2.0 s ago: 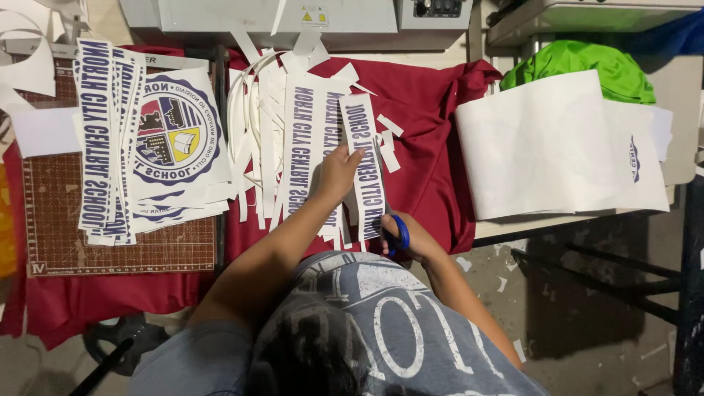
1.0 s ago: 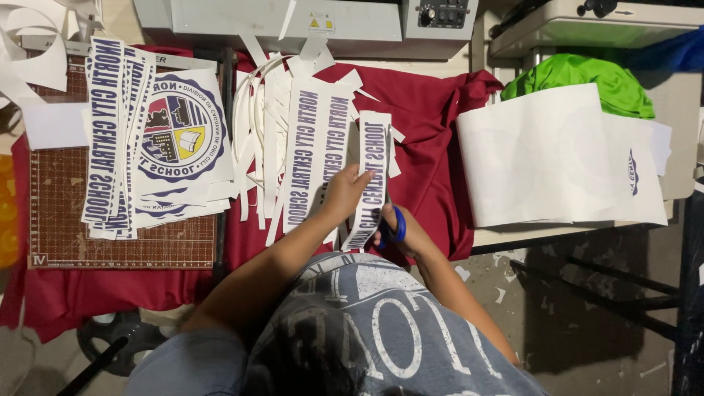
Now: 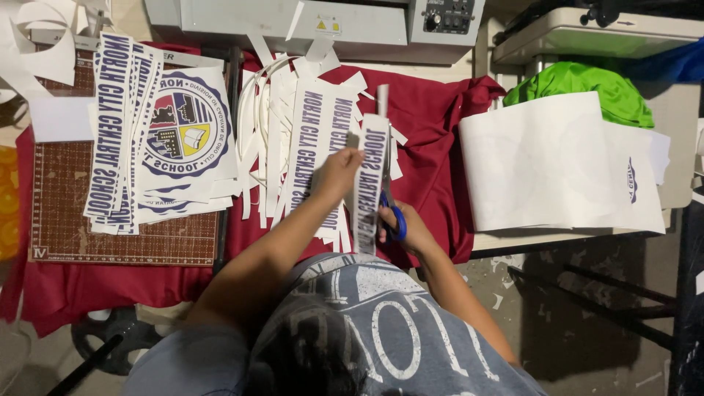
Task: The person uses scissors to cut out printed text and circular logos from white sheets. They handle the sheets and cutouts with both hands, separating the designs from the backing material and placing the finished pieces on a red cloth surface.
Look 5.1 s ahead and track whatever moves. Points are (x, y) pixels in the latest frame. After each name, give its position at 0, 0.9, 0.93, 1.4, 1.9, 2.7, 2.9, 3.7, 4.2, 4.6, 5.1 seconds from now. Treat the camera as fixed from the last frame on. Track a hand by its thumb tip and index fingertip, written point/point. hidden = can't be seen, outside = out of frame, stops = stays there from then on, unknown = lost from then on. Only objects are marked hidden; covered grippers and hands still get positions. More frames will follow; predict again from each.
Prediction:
blue-handled scissors: (389, 200) (411, 202) (412, 201) (441, 160) (418, 179) (384, 240) (383, 240) (379, 238) (371, 221) stops
white paper strip with school name: (371, 179) (345, 180) (345, 180) (366, 189) (338, 145) (324, 142) (332, 140) (330, 139) (336, 139) (343, 151) (342, 158)
left hand: (364, 154)/(368, 160) (355, 160)/(353, 165) (356, 163)/(354, 167) (356, 187)/(361, 175) (299, 96)/(294, 83) (346, 189)/(347, 175) (351, 193)/(352, 178) (352, 190)/(352, 175) (352, 190)/(355, 176) (354, 202)/(358, 189) (356, 209)/(360, 197)
right hand: (381, 208)/(376, 214) (409, 220)/(412, 224) (409, 217)/(411, 219) (413, 177)/(421, 169) (391, 190)/(400, 191) (388, 251)/(377, 259) (391, 249)/(381, 263) (379, 246)/(382, 259) (368, 224)/(371, 242) (371, 216)/(370, 237) (365, 224)/(368, 241)

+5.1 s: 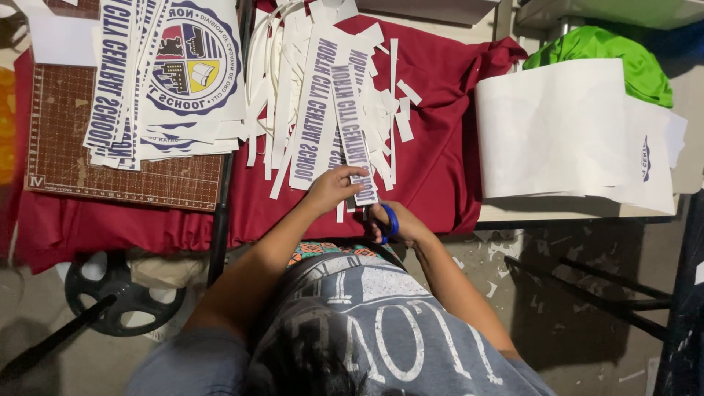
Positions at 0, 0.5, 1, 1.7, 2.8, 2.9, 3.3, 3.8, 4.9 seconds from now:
blue-handled scissors: (381, 206) (383, 203) (383, 204) (382, 206) (384, 198) (383, 196) (384, 196) (385, 189) (361, 163)
white paper strip with school name: (352, 133) (353, 144) (358, 152) (361, 159) (365, 175) (366, 175) (369, 180) (371, 181) (298, 120)
left hand: (363, 188)/(368, 176) (363, 198)/(369, 186) (365, 204)/(372, 192) (366, 210)/(372, 197) (369, 224)/(374, 216) (369, 223)/(374, 216) (371, 228)/(376, 220) (371, 229)/(377, 222) (290, 116)/(301, 105)
right hand: (372, 204)/(372, 221) (376, 200)/(371, 218) (373, 200)/(366, 214) (373, 199)/(361, 212) (376, 189)/(369, 210) (374, 189)/(367, 208) (376, 185)/(363, 203) (376, 179)/(364, 198) (344, 168)/(346, 171)

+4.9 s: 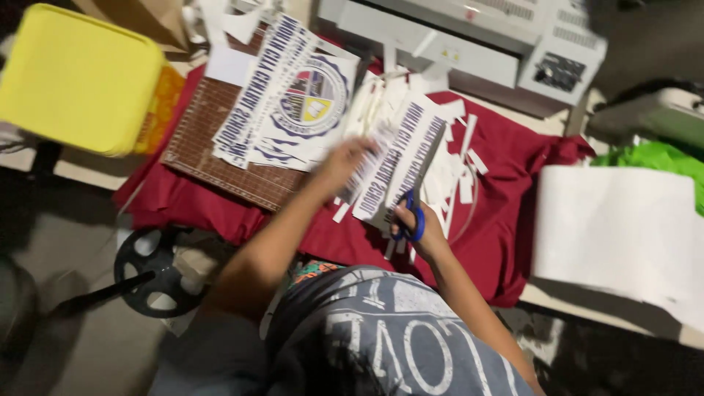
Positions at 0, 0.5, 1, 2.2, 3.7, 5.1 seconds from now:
blue-handled scissors: (414, 207) (417, 214) (425, 214) (450, 211) (422, 266) (421, 252)
white paper strip with school name: (368, 160) (265, 92) (254, 102) (257, 95) stops
white paper piece with school name: (392, 157) (392, 157) (392, 157) (414, 169) (414, 155) (415, 161)
white paper piece with school name: (418, 165) (418, 165) (418, 165) (444, 177) (446, 156) (446, 161)
left hand: (362, 155)/(374, 149) (292, 113)/(274, 80) (293, 115)/(277, 86) (395, 199)/(397, 182) (408, 204)/(402, 192) (409, 210)/(408, 194)
right hand: (398, 208)/(398, 211) (404, 218)/(402, 225) (412, 217)/(409, 224) (431, 211)/(433, 214) (426, 269)/(413, 286) (417, 250)/(413, 271)

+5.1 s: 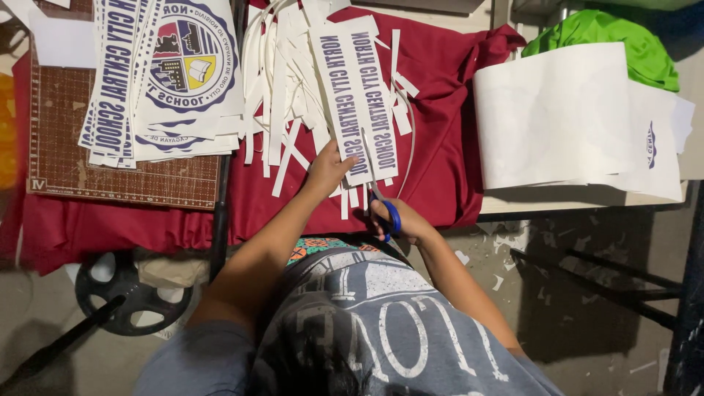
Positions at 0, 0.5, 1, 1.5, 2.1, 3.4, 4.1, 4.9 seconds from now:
blue-handled scissors: (378, 201) (380, 188) (379, 187) (378, 177) (380, 166) (380, 164) stops
white paper piece with school name: (343, 106) (352, 110) (351, 113) (358, 116) (362, 121) (363, 132) (362, 150) (364, 161)
white paper piece with school name: (373, 100) (382, 108) (379, 110) (387, 113) (392, 118) (389, 128) (389, 144) (390, 147)
left hand: (356, 159)/(351, 141) (359, 165)/(357, 148) (358, 165)/(358, 149) (360, 169)/(361, 153) (358, 176)/(363, 160) (364, 186)/(367, 175) (367, 203)/(371, 196) (368, 212)/(374, 195)
right hand: (373, 201)/(376, 221) (377, 185)/(372, 205) (370, 183)/(366, 201) (367, 172)/(363, 190) (373, 156)/(358, 173) (371, 161)/(361, 177) (375, 157)/(365, 178) (376, 154)/(365, 172)

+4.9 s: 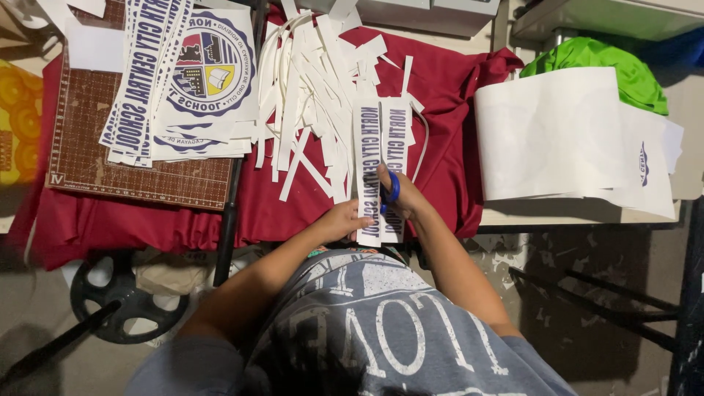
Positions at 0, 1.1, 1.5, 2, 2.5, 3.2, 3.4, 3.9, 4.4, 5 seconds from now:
blue-handled scissors: (386, 171) (444, 130) (420, 138) (402, 189) (402, 172) (399, 177) (400, 178) (417, 211) (407, 233) (395, 219)
white paper piece with school name: (368, 172) (365, 162) (333, 139) (341, 104) (344, 107) (345, 110) (344, 113) (392, 82) (363, 113) (362, 111)
white paper piece with school name: (396, 156) (412, 158) stops
left hand: (372, 221)/(377, 206) (324, 190)/(330, 183) (369, 156)/(371, 150) (382, 106)/(383, 96) (382, 108)/(385, 98) (385, 111)/(390, 104) (383, 115)/(386, 109) (404, 137)/(409, 128) (375, 162)/(380, 161) (375, 162)/(380, 161)
right hand: (380, 165)/(369, 183) (421, 133)/(421, 132) (397, 135)/(397, 136) (400, 210)/(388, 199) (407, 194)/(387, 188) (390, 191)/(384, 193) (390, 189)/(386, 194) (420, 218)/(406, 219) (414, 240)/(402, 251) (399, 223)/(390, 240)

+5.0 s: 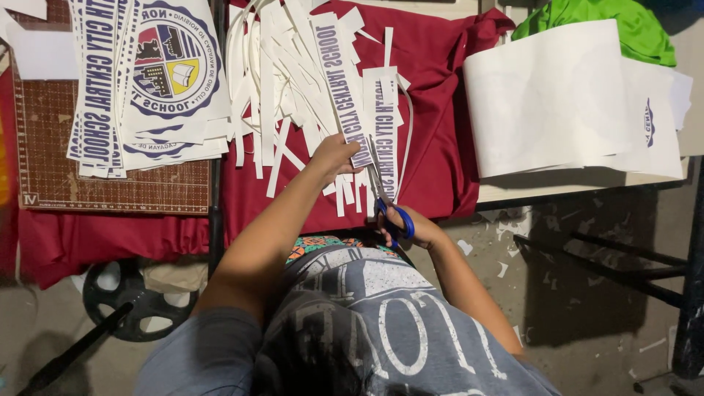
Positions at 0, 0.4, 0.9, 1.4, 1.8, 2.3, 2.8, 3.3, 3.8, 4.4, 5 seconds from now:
blue-handled scissors: (384, 204) (383, 205) (380, 190) (378, 189) (377, 182) (375, 176) (373, 173) (377, 175) (384, 196) (378, 191) (376, 177)
white paper piece with school name: (341, 91) (338, 92) (340, 92) (341, 93) (342, 95) (343, 96) (342, 95) (345, 99) (357, 131) (355, 137) (357, 139)
left hand: (359, 146)/(365, 143) (358, 145)/(364, 143) (358, 145)/(364, 143) (357, 147)/(363, 146) (358, 147)/(365, 145) (358, 148)/(365, 147) (357, 148)/(364, 146) (359, 149)/(365, 148) (354, 127)/(352, 138) (354, 134)/(353, 144) (357, 139)/(354, 150)
right hand: (388, 208)/(381, 225) (379, 213)/(382, 224) (377, 189)/(374, 206) (375, 191)/(376, 206) (373, 178)/(375, 200) (369, 170)/(372, 192) (365, 168)/(369, 191) (364, 171)/(369, 188) (377, 198)/(378, 214) (367, 188)/(369, 208) (369, 171)/(363, 192)

